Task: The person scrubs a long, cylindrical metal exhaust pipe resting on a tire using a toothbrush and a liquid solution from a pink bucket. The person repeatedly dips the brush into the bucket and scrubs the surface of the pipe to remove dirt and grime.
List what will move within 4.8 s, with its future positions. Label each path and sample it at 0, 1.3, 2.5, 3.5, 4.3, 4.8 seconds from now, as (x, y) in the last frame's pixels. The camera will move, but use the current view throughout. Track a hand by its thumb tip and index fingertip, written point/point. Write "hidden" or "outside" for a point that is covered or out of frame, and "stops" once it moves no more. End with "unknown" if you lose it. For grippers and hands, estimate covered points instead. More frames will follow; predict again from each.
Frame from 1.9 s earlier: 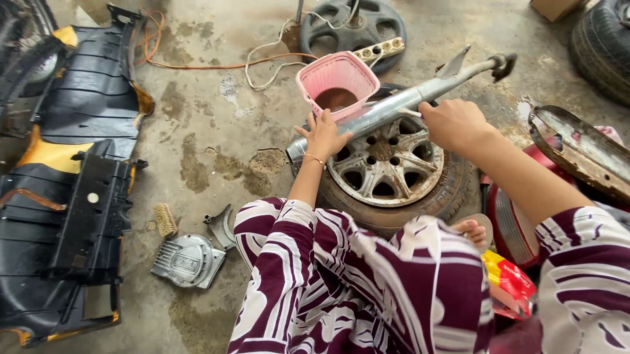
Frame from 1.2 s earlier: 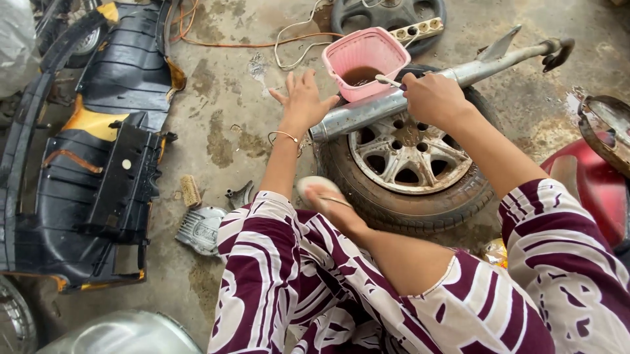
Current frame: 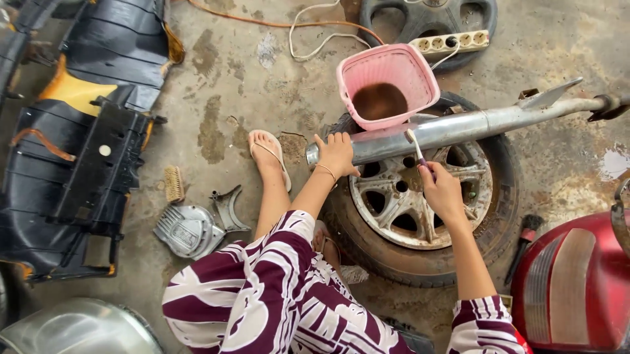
long rusty chrome exhaust pipe: (472, 125) (458, 93) (471, 98) (476, 93) (497, 97) (476, 100)
white and purple toothbrush: (418, 151) (422, 128) (385, 67) (454, 86) (472, 109) (385, 77)
pink plastic bucket: (388, 87) (388, 87) (380, 43) (394, 66) stops
left hand: (358, 174)/(344, 140) (355, 144)/(357, 124) (356, 163)/(364, 151) (361, 156)/(360, 156) (340, 166)/(348, 127) (345, 173)/(352, 133)
right hand: (420, 169)/(417, 167) (425, 145)/(427, 134) (397, 86)/(400, 68) (463, 94)/(462, 96) (481, 119)/(477, 121) (397, 89)/(400, 86)

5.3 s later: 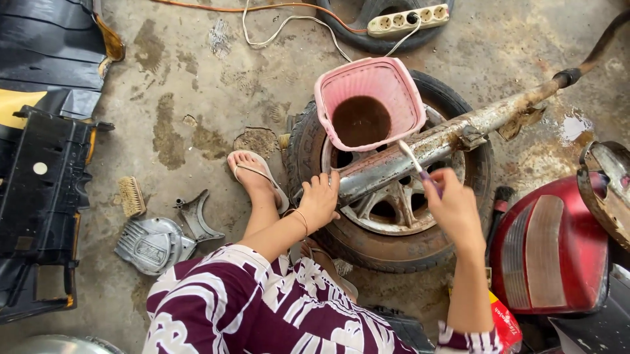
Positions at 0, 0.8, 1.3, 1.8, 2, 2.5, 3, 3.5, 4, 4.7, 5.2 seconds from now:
white and purple toothbrush: (416, 164) (388, 182) (382, 186) (411, 181) (376, 195) (403, 176) (376, 189) (390, 178) (401, 175) (379, 130) (391, 139)
left hand: (336, 218)/(332, 171) (335, 210)/(332, 173) (330, 210)/(335, 187) (335, 210)/(333, 175) (339, 216)/(333, 169) (343, 216)/(327, 183) (343, 211)/(331, 194) (339, 215)/(332, 190) (340, 213)/(331, 185) (343, 211)/(332, 177) (341, 190)/(330, 176)
right hand: (424, 186)/(429, 182) (386, 201)/(388, 198) (384, 203)/(388, 201) (406, 198)/(411, 194) (376, 213)/(378, 206) (401, 193)/(403, 185) (381, 205)/(379, 203) (395, 204)/(396, 200) (397, 195)/(403, 201) (393, 147)/(401, 145) (397, 156)/(403, 146)

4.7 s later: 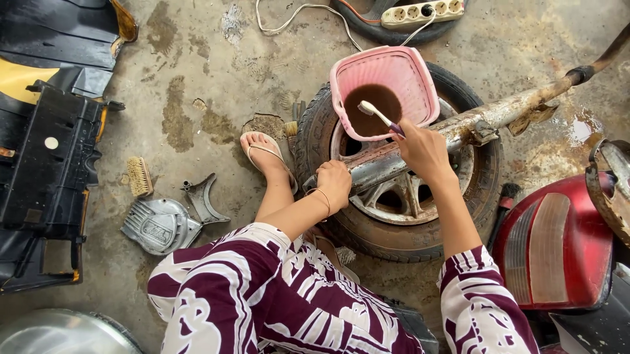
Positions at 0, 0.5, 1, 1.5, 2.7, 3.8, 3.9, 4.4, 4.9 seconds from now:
long rusty chrome exhaust pipe: (480, 120) (482, 119) (480, 120) (481, 119) (484, 133) stops
white and purple toothbrush: (383, 118) (395, 127) (422, 164) (418, 167) (522, 155) (382, 101) (377, 116) (411, 176) (400, 177)
left hand: (343, 199)/(334, 165) (342, 179)/(332, 164) (337, 198)/(330, 165) (341, 201)/(334, 165) (354, 183)/(349, 173) (341, 200)/(347, 171) (341, 201)/(346, 170) (337, 195)/(338, 169) (334, 193)/(336, 169)
right hand: (396, 135)/(404, 133) (399, 144)/(406, 135) (416, 184)/(411, 188) (410, 184)/(411, 190) (483, 167)/(499, 176) (395, 107)/(395, 103) (394, 116)/(391, 116) (420, 193)/(411, 196) (394, 189)/(400, 196)

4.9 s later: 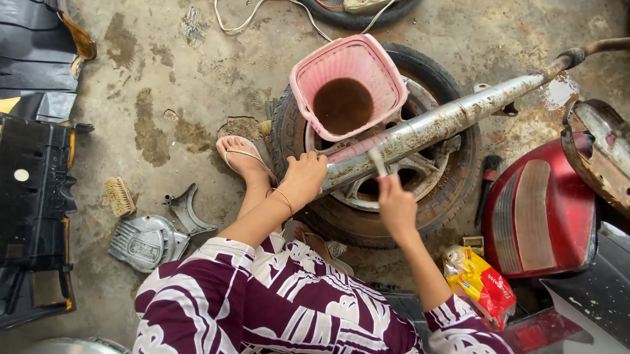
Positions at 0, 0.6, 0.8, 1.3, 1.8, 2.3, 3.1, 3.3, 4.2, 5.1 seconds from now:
white and purple toothbrush: (380, 165) (390, 156) (384, 158) (363, 177) (388, 160) (407, 152) (404, 150) (378, 163) (381, 156) (382, 152)
left hand: (316, 190)/(315, 165) (317, 189)/(316, 163) (318, 189)/(317, 163) (318, 190)/(317, 161) (319, 191)/(318, 161) (318, 191)/(317, 161) (315, 186)/(316, 161) (315, 177)/(316, 161) (323, 165)/(317, 166) (325, 173)/(325, 161)
right hand: (375, 178)/(382, 185) (387, 169)/(397, 179) (382, 172)/(393, 178) (362, 191)/(373, 197) (380, 177)/(388, 182) (398, 166)/(404, 175) (401, 163)/(404, 171) (372, 177)/(380, 183) (377, 170)/(383, 178) (382, 169)/(381, 172)

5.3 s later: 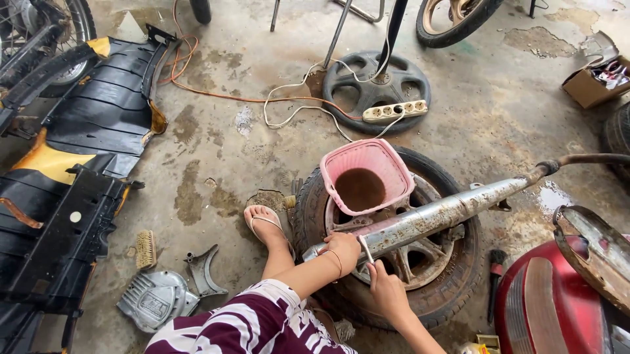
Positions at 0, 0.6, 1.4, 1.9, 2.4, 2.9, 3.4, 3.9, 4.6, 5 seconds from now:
white and purple toothbrush: (368, 253) (367, 252) (386, 241) (365, 252) (397, 235) (370, 254) (393, 234) (363, 261) (379, 248) (392, 239)
left hand: (346, 252)/(344, 238) (346, 252)/(343, 240) (345, 247)/(339, 240) (344, 251)/(340, 240) (350, 236)/(342, 239) (351, 239)/(342, 239) (342, 252)/(339, 245) stops
right hand: (370, 269)/(375, 270) (369, 268)/(370, 272) (388, 256)/(385, 264) (367, 268)/(371, 269) (392, 250)/(396, 260) (372, 264)/(377, 270) (392, 248)/(389, 255) (367, 272)/(373, 280) (383, 265)/(384, 270) (394, 255)/(394, 262)

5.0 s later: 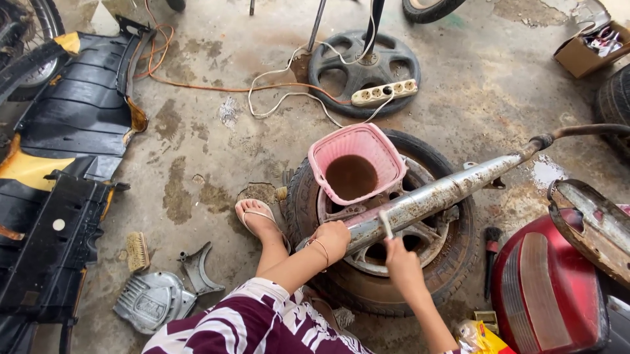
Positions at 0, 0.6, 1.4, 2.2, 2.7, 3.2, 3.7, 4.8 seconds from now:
white and purple toothbrush: (387, 226) (364, 241) (373, 232) (384, 226) (363, 236) (375, 228) (374, 238) (376, 238)
right hand: (389, 242)/(389, 248) (369, 252)/(373, 261) (375, 249)/(377, 256) (385, 242)/(386, 249) (365, 252)/(367, 258) (376, 243)/(373, 251) (378, 256)/(378, 259) (378, 253)/(379, 262)

